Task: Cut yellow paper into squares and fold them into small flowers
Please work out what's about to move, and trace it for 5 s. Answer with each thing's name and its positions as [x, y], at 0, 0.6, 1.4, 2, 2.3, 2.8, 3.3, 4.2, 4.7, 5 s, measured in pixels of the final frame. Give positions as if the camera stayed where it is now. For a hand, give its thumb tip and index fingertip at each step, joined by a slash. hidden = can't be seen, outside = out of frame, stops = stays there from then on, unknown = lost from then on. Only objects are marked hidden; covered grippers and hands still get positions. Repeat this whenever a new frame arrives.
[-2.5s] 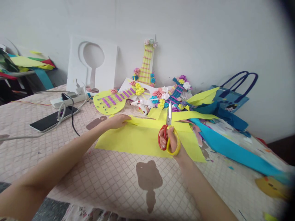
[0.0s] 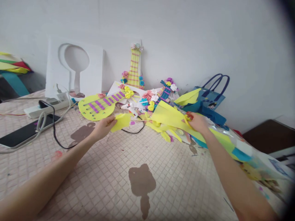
red and yellow scissors: [188, 118] [169, 132] [170, 134] stops
stack of yellow paper squares: [121, 122] [144, 151] [142, 147] [140, 148] [140, 139] [135, 141] [136, 142] [133, 143] [130, 141] [123, 133]
left hand: [118, 122]/[116, 126] [138, 158]/[147, 145] [132, 141]/[135, 138] [132, 152]/[137, 144] [128, 139]/[132, 140] [127, 139]/[130, 132] [129, 145]/[133, 135] [121, 133]/[119, 130] [118, 140]/[117, 134] [117, 131]/[114, 132]
right hand: [184, 120]/[187, 115] [171, 135]/[171, 130] [158, 139]/[157, 136] [143, 165]/[141, 151] [149, 145]/[147, 145] [148, 151]/[146, 143] [153, 144]/[150, 145] [149, 146]/[148, 138] [143, 146]/[144, 138] [150, 136]/[151, 132]

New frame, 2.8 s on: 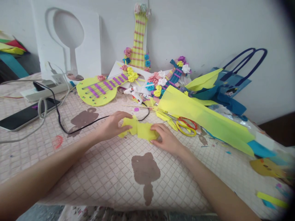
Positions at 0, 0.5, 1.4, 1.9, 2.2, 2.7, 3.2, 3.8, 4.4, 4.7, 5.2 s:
stack of yellow paper squares: [138, 129] [140, 130] [136, 132] [133, 129] [125, 119] [117, 111] [118, 114] stops
yellow paper square: hidden hidden hidden hidden hidden [146, 126] [145, 126] [146, 137] [146, 142] [139, 138] [138, 136]
left hand: [129, 127]/[132, 119] [132, 133]/[136, 123] [123, 119]/[121, 117] [121, 127]/[119, 121] [118, 118]/[115, 119] [113, 109]/[112, 106] [133, 136]/[136, 132] [128, 124]/[132, 120] [142, 141]/[141, 129] [136, 136]/[136, 127] [134, 134]/[135, 124]
right hand: [153, 139]/[151, 132] [159, 133]/[155, 133] [153, 135]/[152, 126] [147, 134]/[148, 126] [156, 124]/[157, 120] [164, 121]/[164, 118] [155, 133]/[151, 133] [158, 133]/[153, 135] [152, 133]/[152, 133] [148, 142]/[142, 133] [149, 143]/[143, 143]

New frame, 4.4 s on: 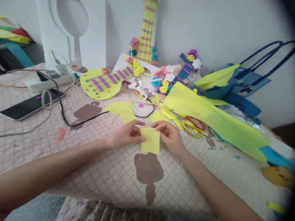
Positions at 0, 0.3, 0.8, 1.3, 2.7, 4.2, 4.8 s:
yellow paper square: [150, 140] [143, 136] [142, 134] [145, 138] stops
left hand: [146, 139]/[145, 126] [140, 133]/[140, 124] [138, 131]/[139, 121] [142, 147]/[146, 141] [141, 138]/[142, 139] stops
right hand: [158, 132]/[157, 131] [152, 141]/[147, 131] [153, 141]/[147, 141] [152, 142]/[149, 143] [149, 140]/[151, 141] stops

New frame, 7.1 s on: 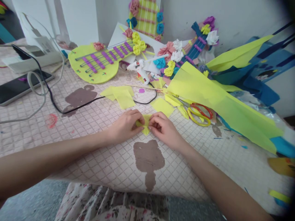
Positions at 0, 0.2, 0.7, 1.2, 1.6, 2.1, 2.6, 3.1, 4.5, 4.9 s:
left hand: [142, 127]/[143, 125] [141, 126]/[142, 127] [141, 125]/[142, 126] [142, 126]/[143, 126] [142, 129]/[143, 128] [145, 132]/[143, 128] [145, 126]/[145, 125] [147, 129]/[145, 126] [141, 125]/[142, 127] [142, 125]/[144, 127]
right hand: [151, 128]/[151, 129] [151, 128]/[151, 129] [151, 128]/[151, 128] [151, 128]/[150, 127] [149, 132]/[149, 129] [147, 130]/[148, 129] [146, 131]/[148, 128] [154, 127]/[152, 124] [150, 127]/[152, 127] [151, 127]/[151, 127]

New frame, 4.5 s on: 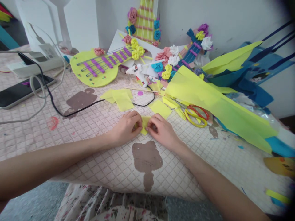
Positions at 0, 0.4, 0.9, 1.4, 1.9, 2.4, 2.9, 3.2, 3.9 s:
yellow paper square: [145, 125] [144, 125] [144, 125] [144, 127] [145, 124] [146, 125] [144, 126] [145, 120] [143, 130]
left hand: [139, 127]/[141, 128] [140, 127]/[142, 129] [142, 130]/[141, 128] [142, 135]/[143, 129] [144, 132]/[141, 128] [143, 127]/[140, 124] [141, 124]/[139, 121] [140, 119]/[138, 112] [140, 126]/[135, 128]
right hand: [148, 128]/[150, 129] [149, 128]/[149, 128] [148, 129]/[148, 128] [144, 138]/[147, 128] [148, 129]/[149, 126] [154, 119]/[154, 119] [148, 119]/[151, 118] [151, 116]/[154, 117] [149, 122]/[150, 115]

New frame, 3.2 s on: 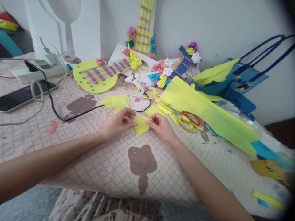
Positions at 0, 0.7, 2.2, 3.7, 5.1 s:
yellow paper square: [141, 125] [139, 134] [140, 130] [136, 132] [136, 130]
left hand: [137, 124]/[135, 117] [137, 130]/[132, 132] [134, 129]/[134, 130] [131, 133]/[130, 134] [133, 132]/[131, 133]
right hand: [147, 121]/[150, 122] [145, 126]/[146, 120] [151, 135]/[147, 128] [143, 137]/[142, 137] [140, 134]/[141, 135]

